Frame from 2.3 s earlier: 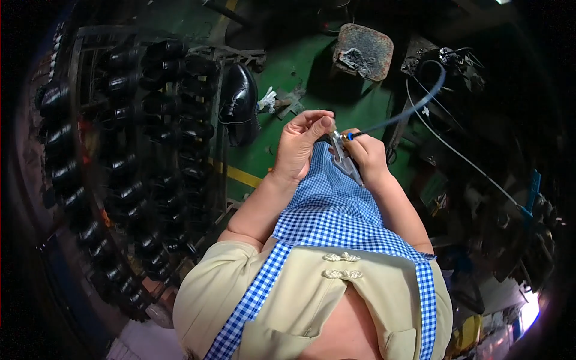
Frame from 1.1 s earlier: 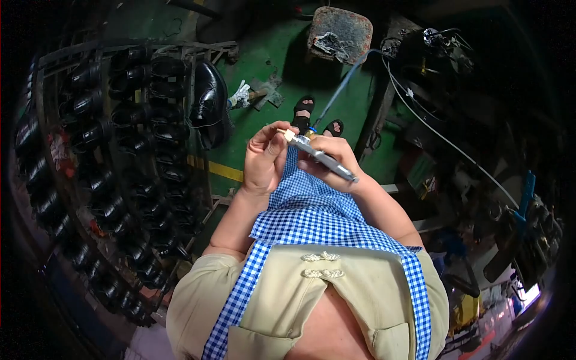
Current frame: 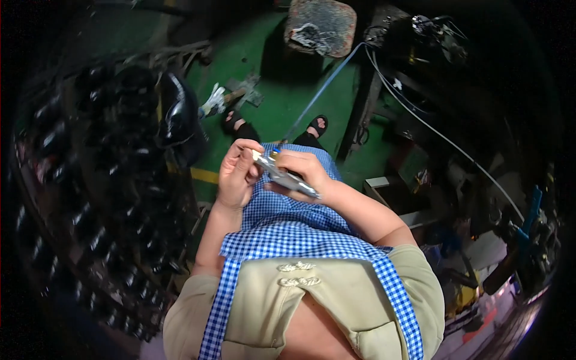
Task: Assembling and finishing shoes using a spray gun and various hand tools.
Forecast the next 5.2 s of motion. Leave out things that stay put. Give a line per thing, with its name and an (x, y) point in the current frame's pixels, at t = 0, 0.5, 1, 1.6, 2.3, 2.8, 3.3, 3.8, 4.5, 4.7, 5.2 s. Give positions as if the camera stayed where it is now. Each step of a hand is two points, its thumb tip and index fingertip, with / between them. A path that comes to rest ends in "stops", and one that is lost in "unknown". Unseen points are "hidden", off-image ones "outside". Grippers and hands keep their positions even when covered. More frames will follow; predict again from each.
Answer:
metal spray gun with blue hose: (283, 175) (261, 145) (282, 109) (279, 114) (247, 153) (243, 159) (239, 160) (231, 152) (230, 123) (233, 130) (223, 94)
black lace-up leather shoe: (180, 117) (180, 117) (180, 117) (180, 117) (188, 128) (189, 137) (188, 135) (184, 135) (188, 137) (186, 136) (190, 134)
left hand: (246, 151)/(257, 150) (236, 119)/(245, 123) (268, 141)/(273, 139) (279, 144)/(281, 140) (204, 153)/(195, 150) (210, 162)/(203, 157) (209, 160)/(203, 157) (209, 164)/(204, 159) (206, 168)/(204, 161) stops
right hand: (270, 190)/(276, 174) (260, 149)/(258, 137) (284, 108)/(285, 102) (277, 119)/(279, 114) (243, 156)/(245, 152) (237, 165)/(239, 156) (235, 164)/(236, 158) (228, 155)/(229, 152) (233, 128)/(231, 121) (235, 134)/(234, 126) (229, 91)/(227, 86)

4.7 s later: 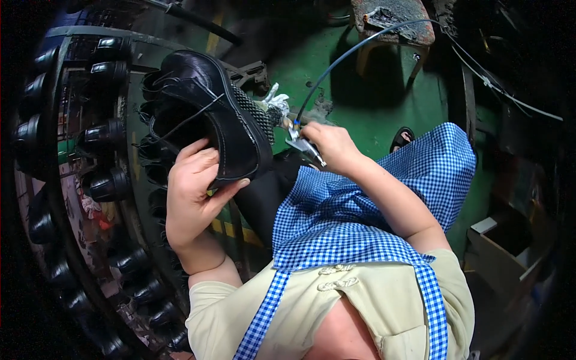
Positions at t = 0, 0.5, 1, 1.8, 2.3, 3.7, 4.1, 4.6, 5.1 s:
metal spray gun with blue hose: (303, 144) (285, 98) (307, 124) (322, 173) (313, 176) (284, 108) (274, 117) (293, 150) (286, 111)
left hand: (244, 185)/(239, 165) (244, 191)/(238, 172) (232, 183)/(230, 166) (249, 175)/(239, 160) (247, 175)/(234, 164) (248, 182)/(229, 173) (248, 182)/(227, 176) (248, 182)/(234, 171) (246, 182)/(237, 168)
right hand: (308, 152)/(305, 138) (294, 93)/(291, 87) (320, 132)/(309, 121) (313, 188)/(311, 164) (306, 188)/(306, 167) (271, 129)/(270, 107) (262, 133)/(261, 110) (282, 171)/(279, 146) (281, 120)/(283, 106)

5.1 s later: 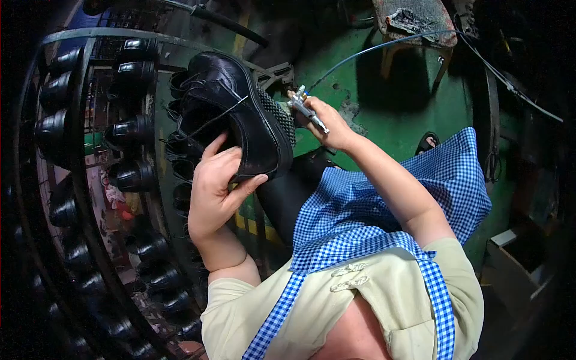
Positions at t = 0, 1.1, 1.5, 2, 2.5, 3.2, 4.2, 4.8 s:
metal spray gun with blue hose: (308, 112) (343, 164) (338, 162) (321, 125) (318, 134) (339, 136) (340, 149) (343, 157)
left hand: (264, 180)/(257, 166) (269, 174)/(259, 164) (268, 177)/(256, 167) (267, 182)/(253, 172) (263, 182)/(256, 166) (291, 164)/(288, 154) (313, 128)/(320, 124) (309, 133)/(315, 131)
right hand: (303, 121)/(305, 108) (335, 182)/(334, 163) (330, 178)/(331, 160) (315, 144)/(315, 130) (328, 138)/(320, 126) (347, 140)/(340, 128) (341, 152)/(337, 140) (347, 155)/(339, 146)

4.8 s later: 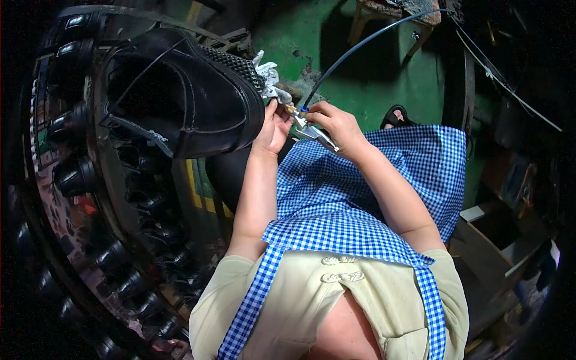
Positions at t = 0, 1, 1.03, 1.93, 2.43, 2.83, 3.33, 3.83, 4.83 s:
metal spray gun with blue hose: (311, 130) (334, 131) (334, 132) (332, 141) (336, 97) (325, 46) (290, 22) (272, 31) (245, 98)
black lace-up leather shoe: (184, 94) (181, 91) (180, 90) (187, 83) (215, 65) (209, 66) (184, 86) (183, 86) (178, 90)
left hand: (273, 101)/(280, 99) (214, 162)/(189, 120) (212, 163)/(189, 123) (195, 146)/(220, 105) (218, 64)/(232, 19) (221, 13)/outside outside outside outside
right hand: (317, 129)/(309, 119) (317, 150)/(327, 134) (314, 152)/(325, 136) (311, 159)/(326, 143) (311, 110)/(330, 95) (295, 57)/(313, 54) (263, 32)/(275, 26) (249, 41)/(264, 35) (234, 109)/(250, 99)

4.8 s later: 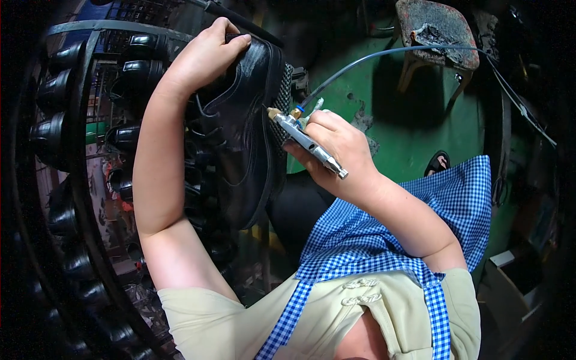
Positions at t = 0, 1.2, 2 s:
metal spray gun with blue hose: (306, 143) (378, 139) (406, 146)
black lace-up leather shoe: (243, 126) (250, 119) (263, 117)
left hand: (246, 38)/(234, 37) (246, 40)/(238, 24) (278, 161)/(268, 140)
right hand: (296, 151)/(311, 144) (359, 153)/(377, 149) (391, 155)/(402, 150)

